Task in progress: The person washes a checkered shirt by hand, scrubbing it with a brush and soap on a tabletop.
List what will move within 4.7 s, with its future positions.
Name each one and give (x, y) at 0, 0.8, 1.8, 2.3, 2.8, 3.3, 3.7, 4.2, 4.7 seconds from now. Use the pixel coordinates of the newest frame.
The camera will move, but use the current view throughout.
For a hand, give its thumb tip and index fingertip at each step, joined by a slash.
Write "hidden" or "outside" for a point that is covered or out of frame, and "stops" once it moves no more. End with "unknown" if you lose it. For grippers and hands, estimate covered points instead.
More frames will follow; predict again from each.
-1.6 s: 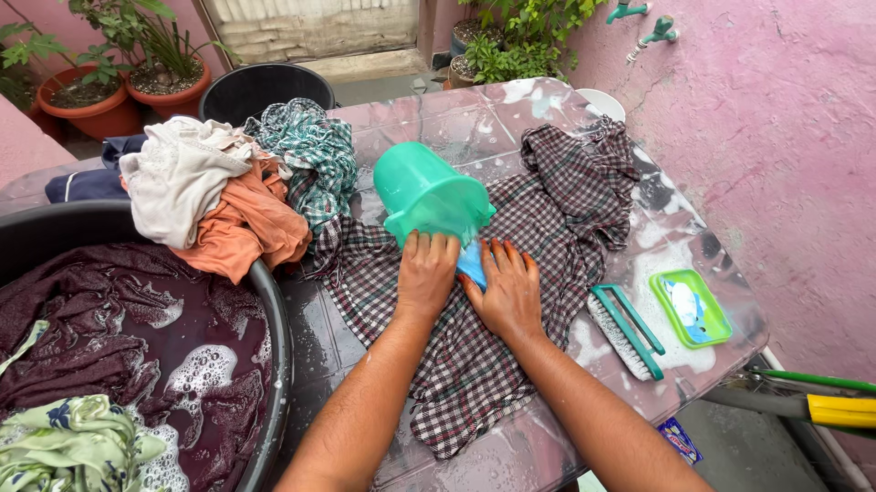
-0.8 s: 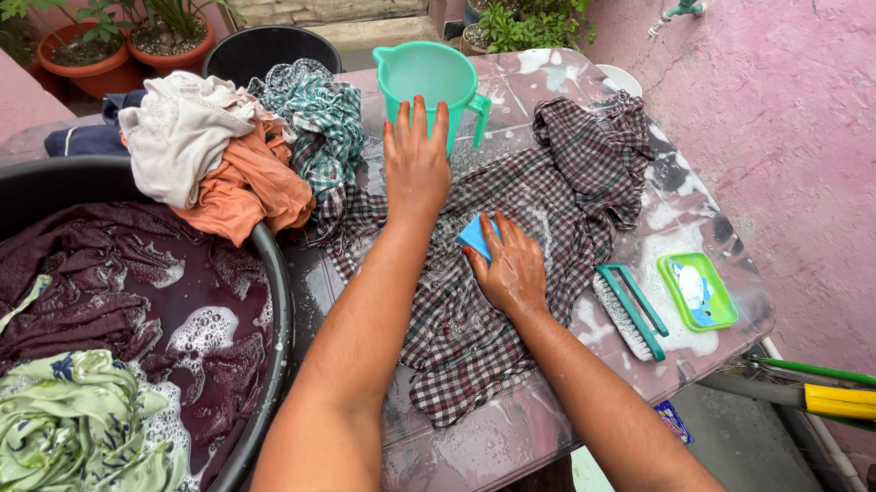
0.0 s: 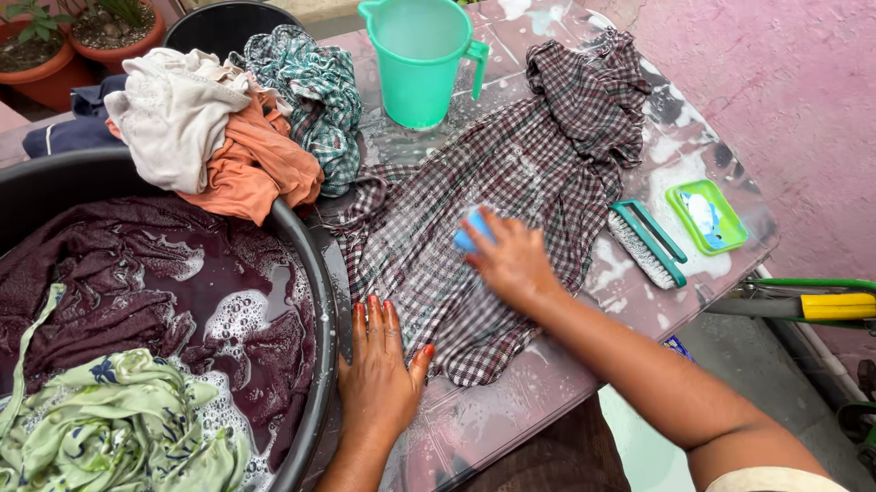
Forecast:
maroon checkered shirt: (486, 212) (485, 202) (491, 204) (504, 207) (513, 209) (515, 208) (505, 216) (513, 221) (514, 191)
blue soap bar: (474, 231) (526, 165) (497, 171) (394, 245) (389, 255) (453, 181) (523, 115) (494, 160) (551, 146)
left hand: (430, 346)/(385, 300) (424, 339)/(388, 297) (444, 325)/(433, 291) (432, 366)/(427, 360) (418, 313)/(405, 303) (426, 335)/(410, 345) (426, 340)/(410, 352) (428, 337)/(409, 350) (549, 263)/(523, 224)
right hand: (468, 260)/(463, 223) (513, 180)/(524, 150) (483, 186)/(492, 156) (400, 281)/(376, 253) (402, 273)/(382, 240) (446, 207)/(443, 175) (505, 128)/(504, 102) (486, 179)/(483, 151) (538, 160)/(548, 134)

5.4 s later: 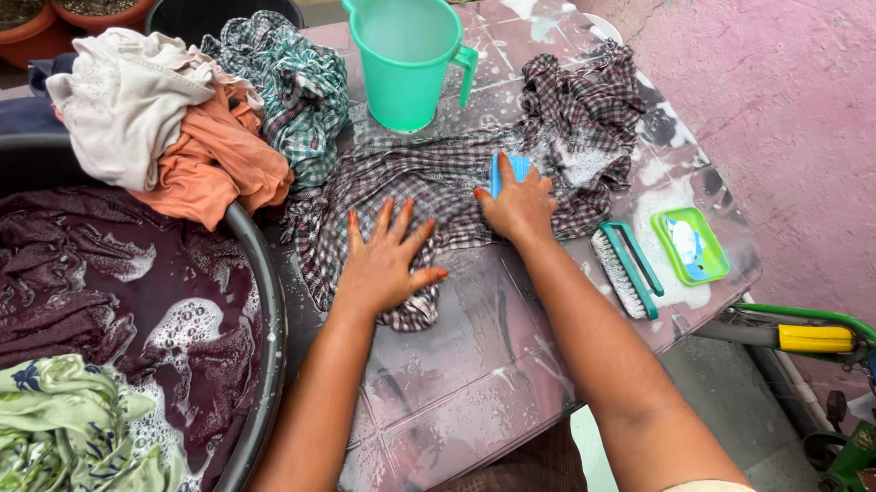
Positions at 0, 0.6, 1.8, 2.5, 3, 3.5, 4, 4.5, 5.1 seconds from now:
maroon checkered shirt: (465, 184) (444, 212) (467, 224) (462, 211) (448, 224) (428, 221) (432, 226) (440, 225) (433, 228)
blue soap bar: (509, 174) (402, 284) (565, 188) (490, 239) (481, 258) (443, 247) (536, 185) (574, 154) (572, 152)
left hand: (443, 275)/(428, 221) (394, 395)/(342, 302) (491, 233)/(469, 193) (325, 251)/(313, 255) (496, 310)/(471, 250) (396, 343)/(405, 336) (401, 350)/(403, 345) (425, 338)/(404, 344) (419, 337)/(400, 344)
right hand: (477, 199)/(504, 157) (394, 318)/(384, 278) (543, 201)/(563, 171) (469, 258)/(486, 213) (473, 274)/(474, 222) (424, 266)/(444, 232) (516, 197)/(528, 171) (546, 163)/(561, 137) (542, 160)/(559, 138)

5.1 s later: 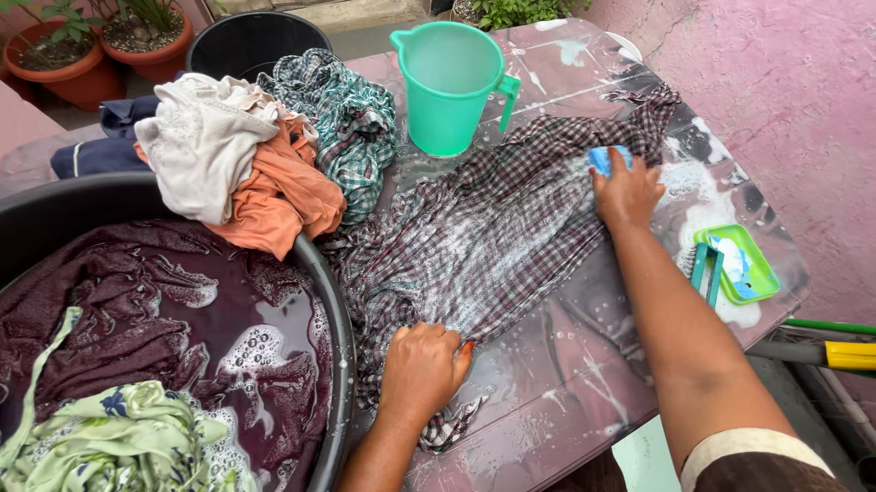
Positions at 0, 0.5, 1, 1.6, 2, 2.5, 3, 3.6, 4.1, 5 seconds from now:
maroon checkered shirt: (479, 239) (488, 238) (505, 226) (502, 269) (456, 255) (522, 259) (487, 258) (500, 277) (494, 272) (527, 264)
blue soap bar: (609, 161) (516, 177) (604, 190) (592, 240) (583, 239) (585, 240) (580, 242) (509, 241) (575, 177) (457, 252)
left hand: (470, 346)/(451, 353) (471, 344)/(453, 346) (500, 249)/(492, 229) (549, 206)/(532, 193) (568, 179)/(543, 163) (587, 61)/(597, 36) (408, 206)/(410, 206) (444, 336)/(436, 327) (432, 336)/(426, 334) (433, 332)/(427, 328)
right hand: (578, 170)/(595, 148) (508, 194)/(516, 169) (589, 206)/(606, 179) (577, 257)/(593, 226) (569, 257)/(583, 225) (571, 256)/(587, 225) (567, 255)/(583, 226) (496, 251)/(517, 214) (562, 191)/(574, 164) (455, 284)/(452, 246)

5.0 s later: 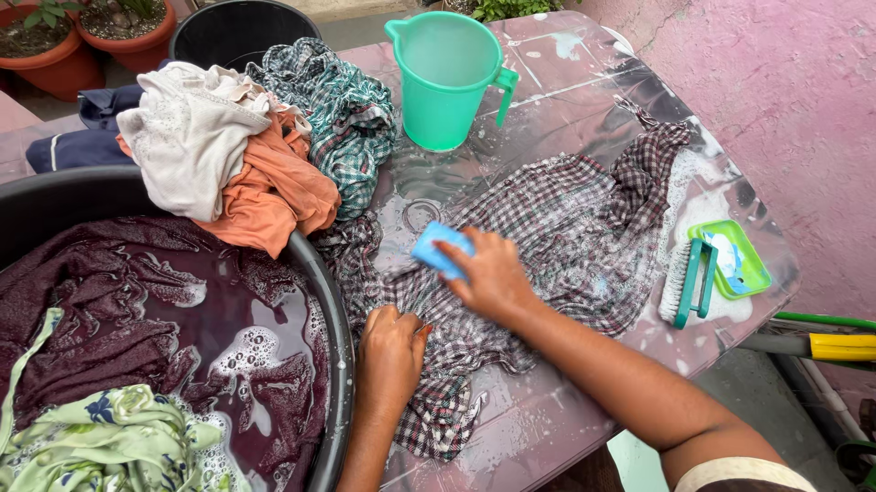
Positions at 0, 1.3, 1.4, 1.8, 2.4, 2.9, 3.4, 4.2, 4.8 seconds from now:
maroon checkered shirt: (513, 260) (490, 289) (496, 273) (473, 252) (462, 261) (458, 255) (442, 261) (460, 260) (467, 281)
blue soap bar: (443, 250) (649, 211) (650, 211) (632, 202) (579, 209) (619, 176) (555, 177) (590, 172) (538, 241)
left hand: (422, 331)/(416, 327) (551, 212)/(541, 215) (452, 192)/(452, 196) (572, 270)/(555, 221) (452, 352)/(448, 357) (483, 351)/(455, 354) (464, 354)/(439, 357) (484, 316)/(466, 279) (455, 311)/(424, 308)
right hand: (443, 281)/(438, 244) (664, 192)/(631, 181) (664, 191)/(635, 180) (647, 193)/(628, 171) (547, 212)/(569, 170) (590, 188)/(598, 159) (540, 189)/(540, 164) (570, 186)/(578, 159) (527, 265)/(526, 232)

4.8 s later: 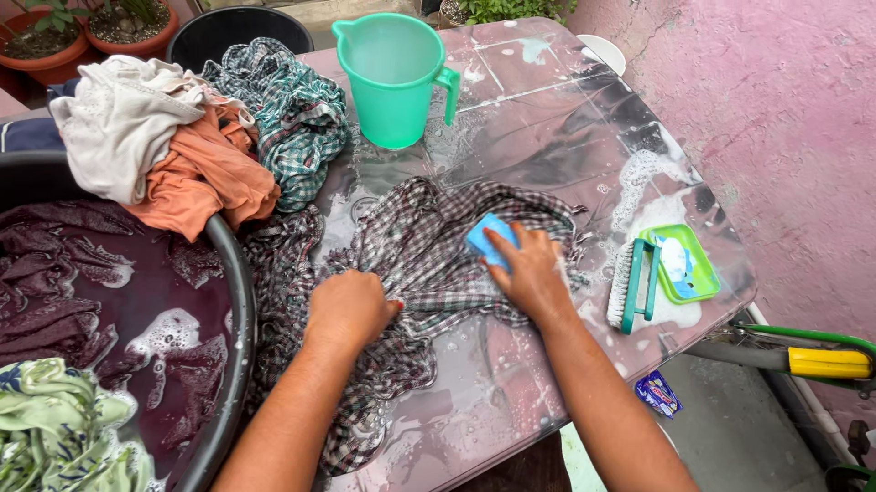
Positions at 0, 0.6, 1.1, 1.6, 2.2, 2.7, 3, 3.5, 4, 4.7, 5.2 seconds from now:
maroon checkered shirt: (418, 273) (371, 251) (475, 262) (425, 255) (415, 285) (413, 272) (414, 268) (445, 256) (441, 256) (464, 232) (434, 264)
blue soap bar: (491, 239) (495, 250) (502, 228) (513, 223) (412, 217) (463, 171) (457, 171) (665, 198) (691, 250) stops
left hand: (401, 301)/(372, 295) (513, 233)/(494, 234) (566, 41)/(568, 25) (430, 274)/(400, 218) (400, 308)/(373, 303) (395, 314)/(372, 312) (390, 315)/(370, 310) (395, 304)/(372, 302) (394, 301)/(371, 296) (394, 311)/(371, 304) (390, 312)/(370, 307)
right hand: (486, 264)/(487, 231) (475, 275)/(474, 237) (483, 253)/(497, 220) (499, 237)/(527, 208) (423, 243)/(421, 197) (471, 194)/(473, 163) (468, 204)/(461, 176) (677, 174)/(693, 190) (580, 201)/(583, 192) (393, 278)/(421, 230) (486, 189)/(521, 163)

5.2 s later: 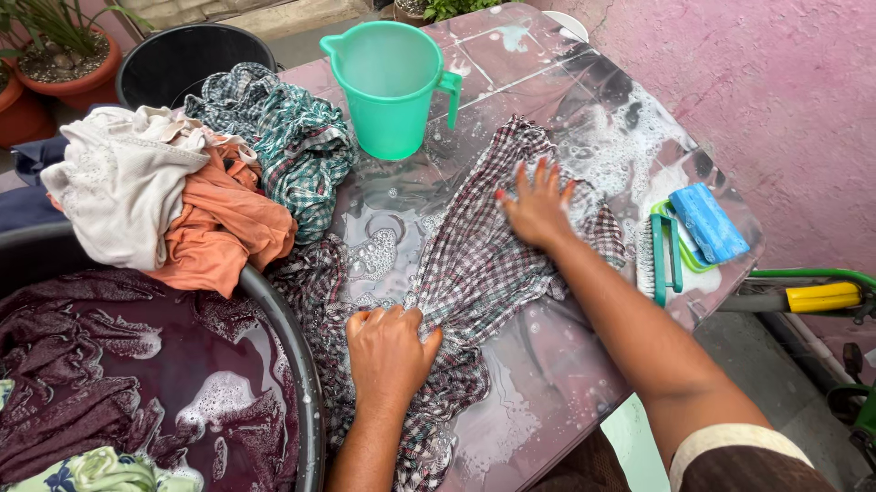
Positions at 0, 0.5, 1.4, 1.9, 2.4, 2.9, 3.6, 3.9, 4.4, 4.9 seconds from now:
maroon checkered shirt: (465, 273) (471, 258) (469, 252) (497, 231) (522, 220) (516, 195) (519, 210) (515, 214) (506, 210) (506, 213)
teal scrub brush: (660, 256) (660, 256) (660, 256) (660, 256) (660, 256) (660, 256) (666, 241) (563, 252) (481, 274) (461, 307)
left hand: (438, 330)/(416, 329) (446, 314)/(424, 316) (429, 320)/(410, 283) (436, 319)/(399, 280) (502, 363)/(467, 299) (416, 305)/(410, 275) (480, 395)/(489, 395) (503, 344)/(469, 293) (482, 361)/(428, 303) (487, 367)/(422, 313)
right hand: (499, 190)/(526, 159) (505, 291)/(539, 217) (471, 370)/(417, 293) (581, 164)/(583, 114) (514, 177)/(531, 144) (459, 467)/(431, 413) (645, 252)/(674, 219) (548, 274)/(558, 241) (498, 297)/(497, 272) (492, 315)/(479, 298)

